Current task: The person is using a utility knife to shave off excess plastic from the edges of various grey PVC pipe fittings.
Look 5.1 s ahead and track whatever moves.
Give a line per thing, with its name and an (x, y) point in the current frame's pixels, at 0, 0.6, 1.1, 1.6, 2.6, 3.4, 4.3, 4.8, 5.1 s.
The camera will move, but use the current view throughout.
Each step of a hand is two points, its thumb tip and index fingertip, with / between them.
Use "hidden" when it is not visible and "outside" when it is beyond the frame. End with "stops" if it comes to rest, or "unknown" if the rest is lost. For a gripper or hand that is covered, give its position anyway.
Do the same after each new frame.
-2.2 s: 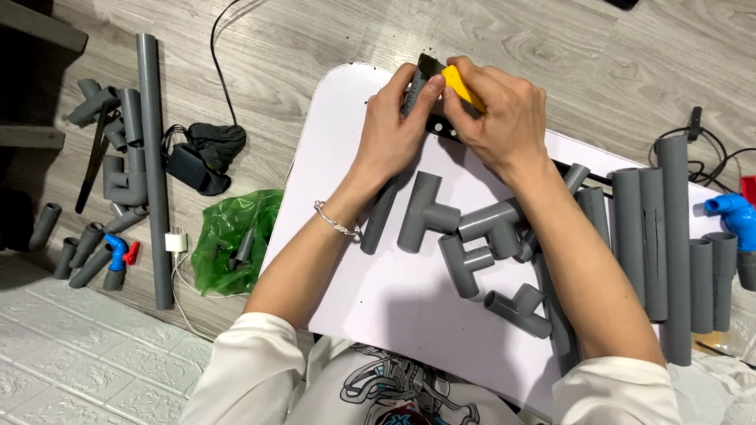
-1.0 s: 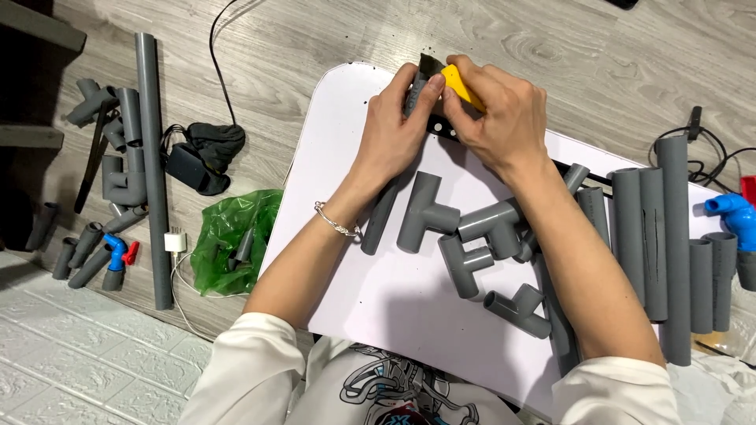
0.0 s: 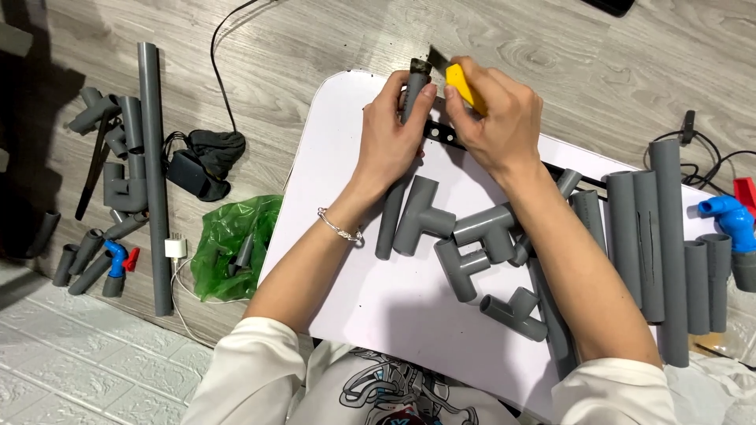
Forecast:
yellow utility knife: (459, 84) (452, 94) (453, 92) (451, 92) (454, 96) (449, 98) (450, 113) (465, 107) (474, 98)
thin grey PVC pipe: (398, 183) (394, 184) (393, 186) (395, 185) (396, 186) (393, 182) (394, 199) (398, 200) (401, 195)
left hand: (433, 92)/(429, 89) (435, 95)/(434, 85) (433, 90)/(433, 96) (433, 93)/(434, 88) (441, 97)/(435, 96) (433, 91)/(429, 105) (429, 117)/(414, 107) (410, 114)/(430, 136) (431, 107)/(436, 102)
right hand: (451, 86)/(456, 59) (443, 97)/(443, 71) (445, 93)/(447, 68) (440, 94)/(443, 72) (445, 100)/(446, 74) (438, 101)/(442, 70) (441, 118)/(449, 96) (458, 108)/(467, 89) (467, 102)/(473, 80)

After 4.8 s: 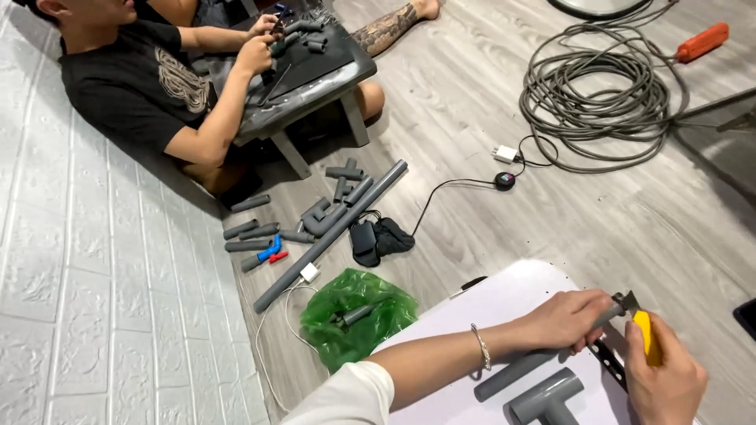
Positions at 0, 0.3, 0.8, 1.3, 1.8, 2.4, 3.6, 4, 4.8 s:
yellow utility knife: (643, 331) (659, 329) (648, 323) (643, 326) (639, 325) (629, 325) (654, 330) stops
left hand: (604, 301)/(608, 328) (621, 309)/(620, 308) (617, 298)/(625, 308) (637, 308)/(635, 303) (633, 309)/(620, 304) (625, 308)/(616, 307) (634, 312)/(621, 300) (637, 311)/(626, 301) (636, 315)/(635, 303)
right hand: (636, 327)/(653, 318) (651, 328)/(666, 316) (638, 315)/(648, 307) (626, 316)/(642, 307) (626, 318)/(641, 305) (620, 323)/(631, 309) (648, 326)/(663, 314) (652, 322)/(667, 313) (651, 324)/(665, 307)

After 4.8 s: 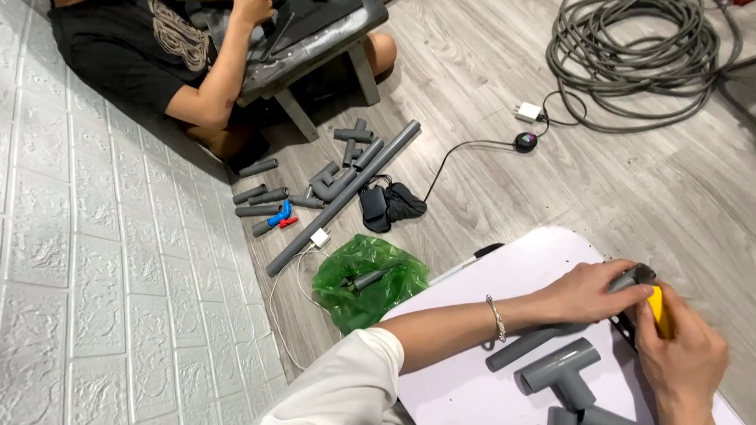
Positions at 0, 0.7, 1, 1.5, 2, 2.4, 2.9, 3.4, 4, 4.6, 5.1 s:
yellow utility knife: (657, 306) (643, 290) (651, 288) (650, 290) (648, 291) (647, 291) (646, 291) (644, 292) (649, 292) (647, 291) (655, 293)
thin grey PVC pipe: (556, 328) (547, 311) (549, 310) (550, 309) (546, 307) (547, 309) (551, 308) stops
left hand: (643, 295)/(639, 282) (637, 278)/(639, 257) (635, 276)/(637, 261) (636, 276)/(638, 279) (632, 275)/(631, 284) (631, 276)/(628, 287) (639, 277)/(633, 283) (642, 279)/(628, 286) (645, 277)/(636, 281) (650, 276)/(635, 283) (653, 277)/(629, 285)
right hand: (650, 303)/(666, 287) (630, 285)/(646, 270) (638, 284)/(656, 267) (637, 286)/(655, 266) (634, 284)/(653, 266) (633, 285)/(652, 267) (629, 287)/(649, 267) (629, 288)/(645, 268) (633, 289)/(652, 268) (633, 288)/(649, 267) (642, 288)/(658, 268)

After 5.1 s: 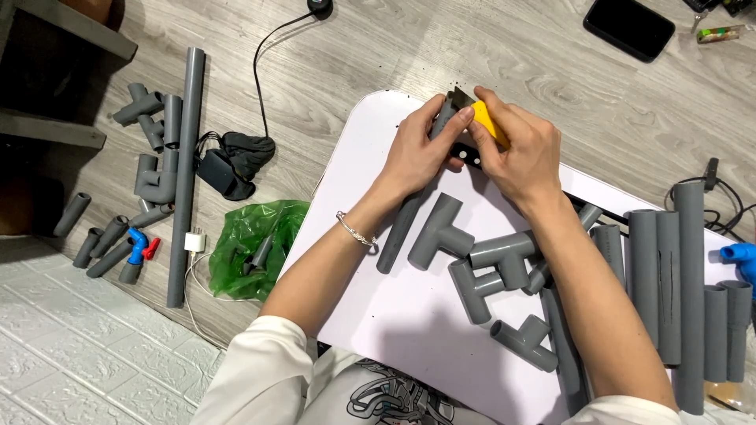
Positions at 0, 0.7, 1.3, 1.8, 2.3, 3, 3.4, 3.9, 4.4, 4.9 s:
left hand: (470, 110)/(460, 128) (469, 110)/(465, 119) (466, 110)/(468, 110) (464, 113)/(468, 104) (466, 110)/(468, 109) (452, 114)/(458, 98) (461, 117)/(461, 91) (461, 117)/(458, 92) (459, 115)/(458, 92) (460, 109)/(456, 93)

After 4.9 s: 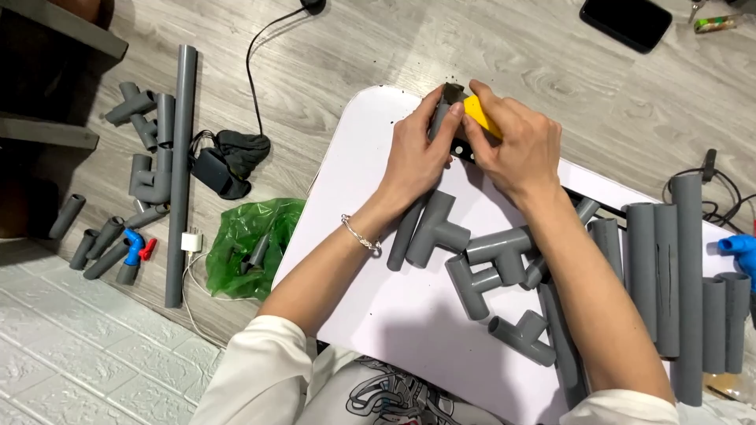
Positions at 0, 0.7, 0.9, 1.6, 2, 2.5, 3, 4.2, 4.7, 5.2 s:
left hand: (457, 107)/(452, 90) (454, 116)/(452, 83) (458, 113)/(454, 85) (458, 115)/(452, 85) (457, 113)/(454, 85) (461, 111)/(457, 94) (460, 109)/(465, 104) (462, 116)/(462, 115) (466, 112)/(461, 122) (464, 108)/(453, 128)

